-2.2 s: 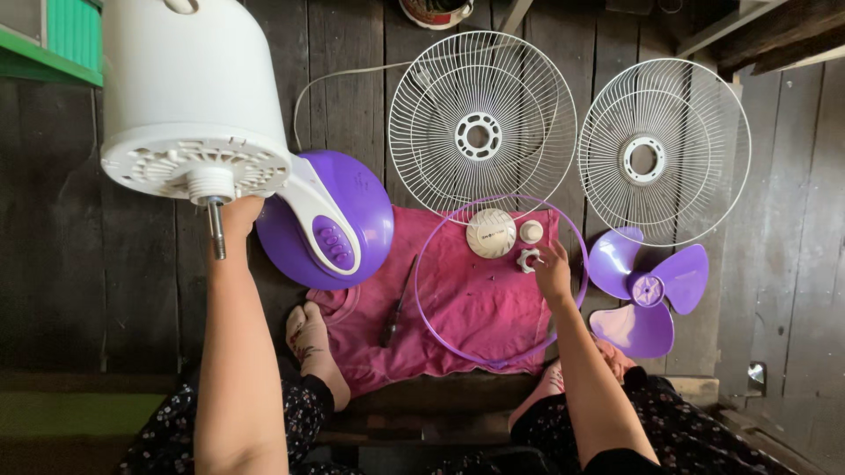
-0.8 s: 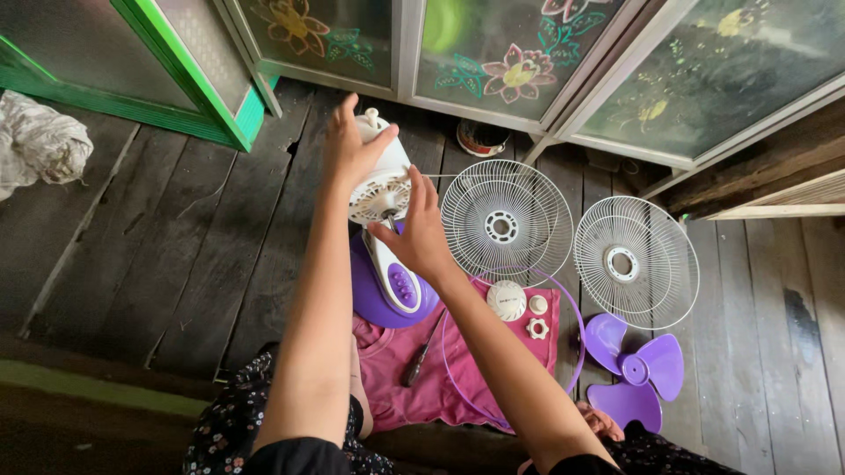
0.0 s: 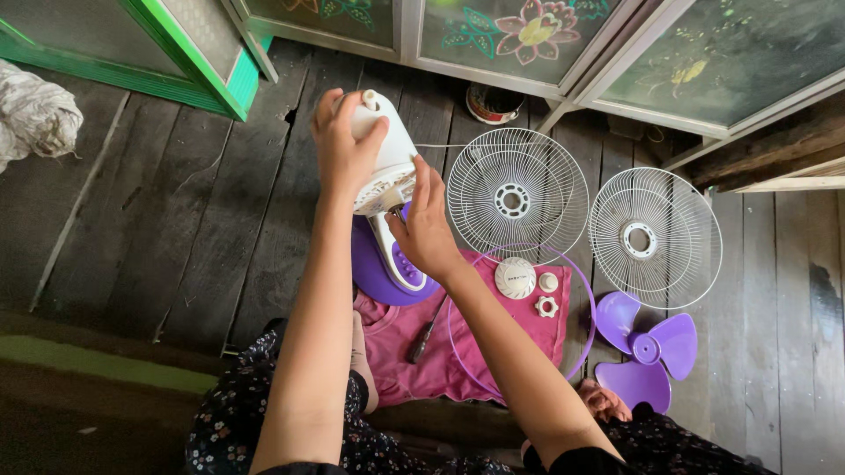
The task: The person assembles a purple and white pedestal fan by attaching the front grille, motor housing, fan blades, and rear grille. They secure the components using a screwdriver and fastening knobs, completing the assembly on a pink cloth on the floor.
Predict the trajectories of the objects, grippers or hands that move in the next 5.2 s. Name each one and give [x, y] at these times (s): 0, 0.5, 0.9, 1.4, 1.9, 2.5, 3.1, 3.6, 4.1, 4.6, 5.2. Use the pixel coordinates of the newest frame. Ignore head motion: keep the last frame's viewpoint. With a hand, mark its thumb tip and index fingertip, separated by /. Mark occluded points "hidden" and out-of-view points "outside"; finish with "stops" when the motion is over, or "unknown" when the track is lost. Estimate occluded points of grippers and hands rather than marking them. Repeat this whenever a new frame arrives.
purple and white fan stand with motor head: [383, 158] [392, 167] [401, 158] [413, 179] stops
thin purple grille rim ring: [520, 323] [520, 323] [520, 323] [520, 323] [533, 321] [505, 360] [522, 339] [528, 335] stops
white star-shaped lock nut: [547, 306] [547, 306] [547, 306] [547, 306] [547, 306] [547, 306] [547, 306] [547, 306] [545, 316] [543, 316] [545, 331]
round white grille badge disc: [515, 277] [515, 277] [515, 277] [515, 277] [515, 277] [515, 277] [515, 277] [515, 277] [526, 291] [520, 292] [524, 278]
small white blade cap knob: [548, 282] [548, 282] [548, 282] [548, 282] [548, 282] [548, 282] [548, 282] [548, 282] [553, 297] stops
left hand: [385, 124]/[365, 98] [393, 138]/[375, 111] [387, 164]/[361, 129] [452, 324]/[451, 316] [466, 327]/[456, 309] [437, 342]/[440, 331] [451, 318]/[450, 302] [510, 307]/[512, 289] [513, 305]/[512, 290] [505, 295]/[497, 292] [505, 312]/[504, 304]
right hand: [390, 217]/[423, 157] [397, 226]/[432, 171] [464, 289]/[480, 252] [510, 369]/[504, 361] [509, 383]/[507, 371] [571, 352]/[581, 345] [586, 356]/[598, 346] [567, 325]/[573, 310] [554, 314]/[554, 294] [544, 326]/[553, 297] [530, 330]/[529, 317]

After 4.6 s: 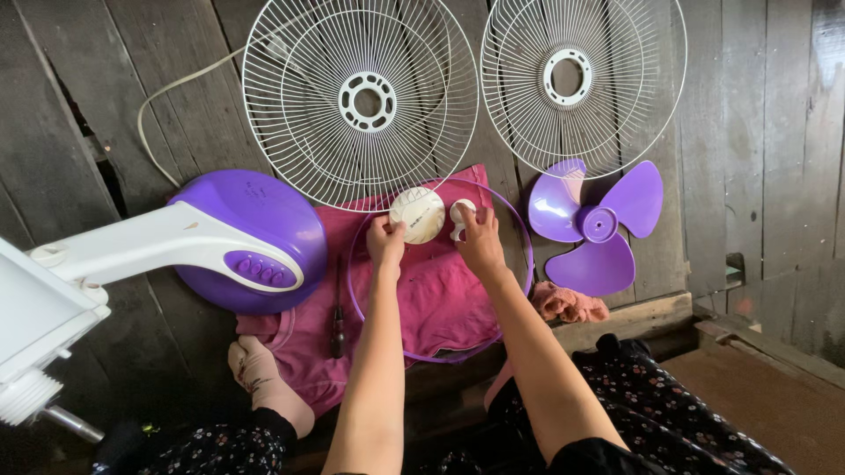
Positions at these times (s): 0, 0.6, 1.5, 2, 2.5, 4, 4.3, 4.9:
purple and white fan stand with motor head: [37, 310] [37, 310] [37, 310] [37, 310] [37, 310] [37, 310] [37, 310] outside
white wire rear grille with slotted hub: [367, 102] [367, 102] [367, 102] [364, 97] [351, 129] [302, 361] [293, 407] [323, 366]
round white grille badge disc: [417, 215] [394, 212] stops
left hand: [402, 224]/[394, 221] [404, 255]/[400, 246] [405, 256]/[405, 248] [327, 191]/[309, 182] [288, 223]/[270, 202] [59, 454]/[45, 405] outside/[42, 426] outside
right hand: [460, 246]/[461, 206] [443, 262]/[438, 245] [468, 227]/[467, 226] [440, 171]/[448, 161] [438, 201]/[442, 191] [448, 297]/[440, 279] [453, 325]/[439, 307] [430, 297]/[415, 288]

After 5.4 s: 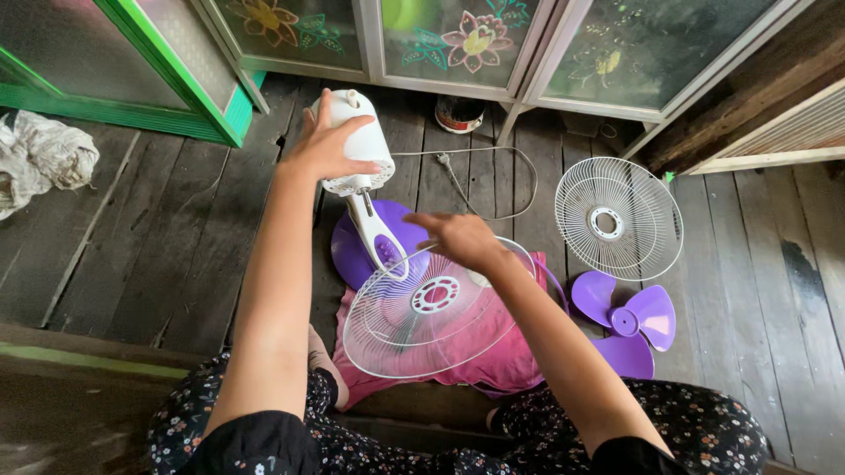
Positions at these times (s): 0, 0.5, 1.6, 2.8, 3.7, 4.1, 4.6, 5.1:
purple and white fan stand with motor head: [354, 148] [353, 148] [335, 144] [317, 134] stops
white wire rear grille with slotted hub: [436, 296] [431, 308] [389, 270] [387, 237] [371, 168] [361, 179] [353, 158] [357, 155]
left hand: [374, 175]/[370, 119] [378, 170]/[362, 120] [357, 156]/[340, 113] [316, 230]/[290, 194] [258, 191]/[266, 181] [253, 192]/[261, 184] [246, 183]/[253, 175] [252, 174]/[262, 167]
right hand: [421, 250]/[409, 223] [388, 252]/[383, 246] [354, 231]/[351, 218] [439, 175]/[436, 167] [468, 98]/[460, 106] [464, 122]/[482, 92] [372, 187]/[377, 171] [372, 177]/[372, 162]

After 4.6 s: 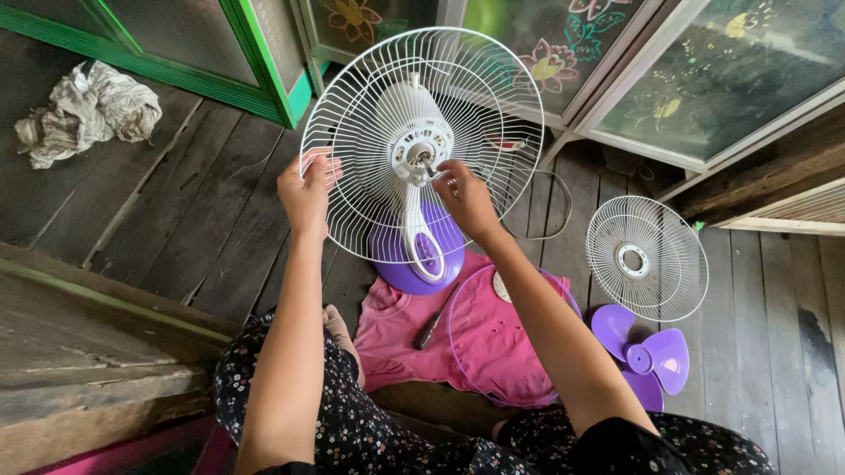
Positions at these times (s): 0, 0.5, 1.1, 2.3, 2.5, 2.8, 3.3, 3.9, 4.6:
left hand: [323, 156]/[329, 151] [328, 150]/[336, 145] [328, 145]/[337, 141] [329, 144]/[337, 139] [329, 145]/[336, 139] [330, 146]/[335, 140] [339, 171]/[332, 160] [362, 214]/[367, 212] [362, 215]/[366, 211]
right hand: [435, 183]/[441, 169] [433, 174]/[435, 160] [433, 176]/[443, 154] [428, 166]/[438, 141] [427, 172]/[430, 130] [428, 173]/[428, 130] [429, 172]/[426, 131] [428, 171]/[428, 132] [431, 172]/[436, 135]

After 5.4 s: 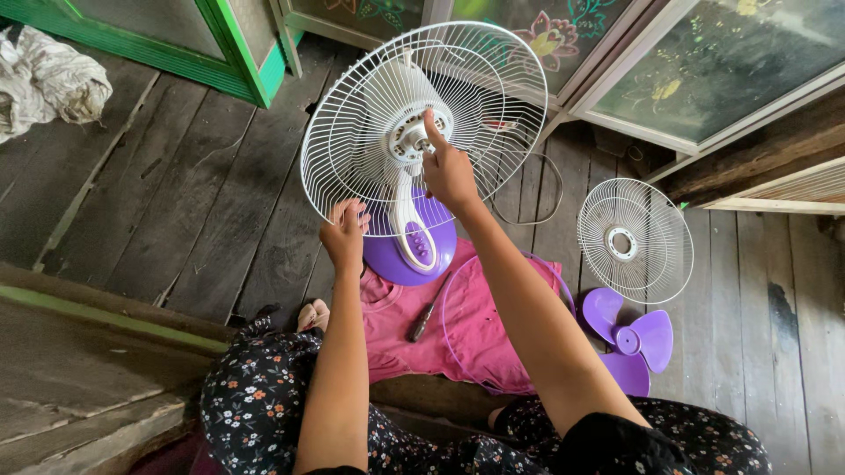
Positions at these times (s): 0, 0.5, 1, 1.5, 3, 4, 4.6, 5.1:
left hand: [352, 204]/[356, 201] [357, 186]/[327, 169] [415, 152]/[418, 140] [417, 155]/[428, 140] [417, 148]/[418, 138] [406, 161]/[411, 148] [417, 165]/[420, 151] [418, 160]/[421, 143]
right hand: [428, 157]/[429, 111] [425, 160]/[425, 115] [419, 170]/[421, 125] [411, 201]/[424, 172] [418, 266]/[408, 220] [525, 329]/[530, 315] [536, 329]/[539, 304] [524, 316]/[528, 302]

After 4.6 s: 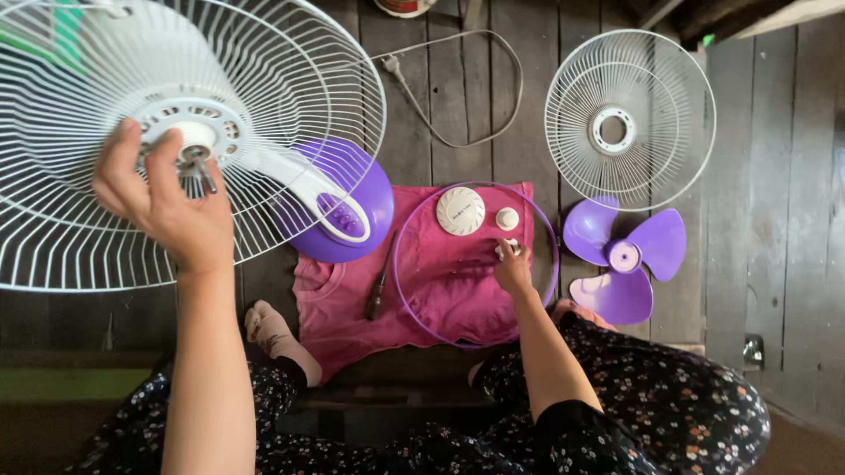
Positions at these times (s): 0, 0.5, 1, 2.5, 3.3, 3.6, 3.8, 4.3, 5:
white wire rear grille with slotted hub: [185, 132] [156, 142] [156, 127] [99, 175] [119, 158] [115, 153] stops
white star-shaped lock nut: [508, 247] [484, 254] [289, 212] [165, 155] [171, 152] [167, 148] [178, 151] [193, 140] [207, 118]
left hand: [205, 161]/[185, 147] [188, 163]/[156, 146] [169, 164]/[150, 135] outside outside stops
right hand: [501, 264]/[499, 234] [478, 259]/[479, 242] [293, 225]/[290, 190] [193, 183]/[142, 148] [183, 172]/[172, 129] [180, 171]/[178, 122] [192, 171]/[178, 130] [192, 169]/[221, 111] [284, 165]/[243, 122]

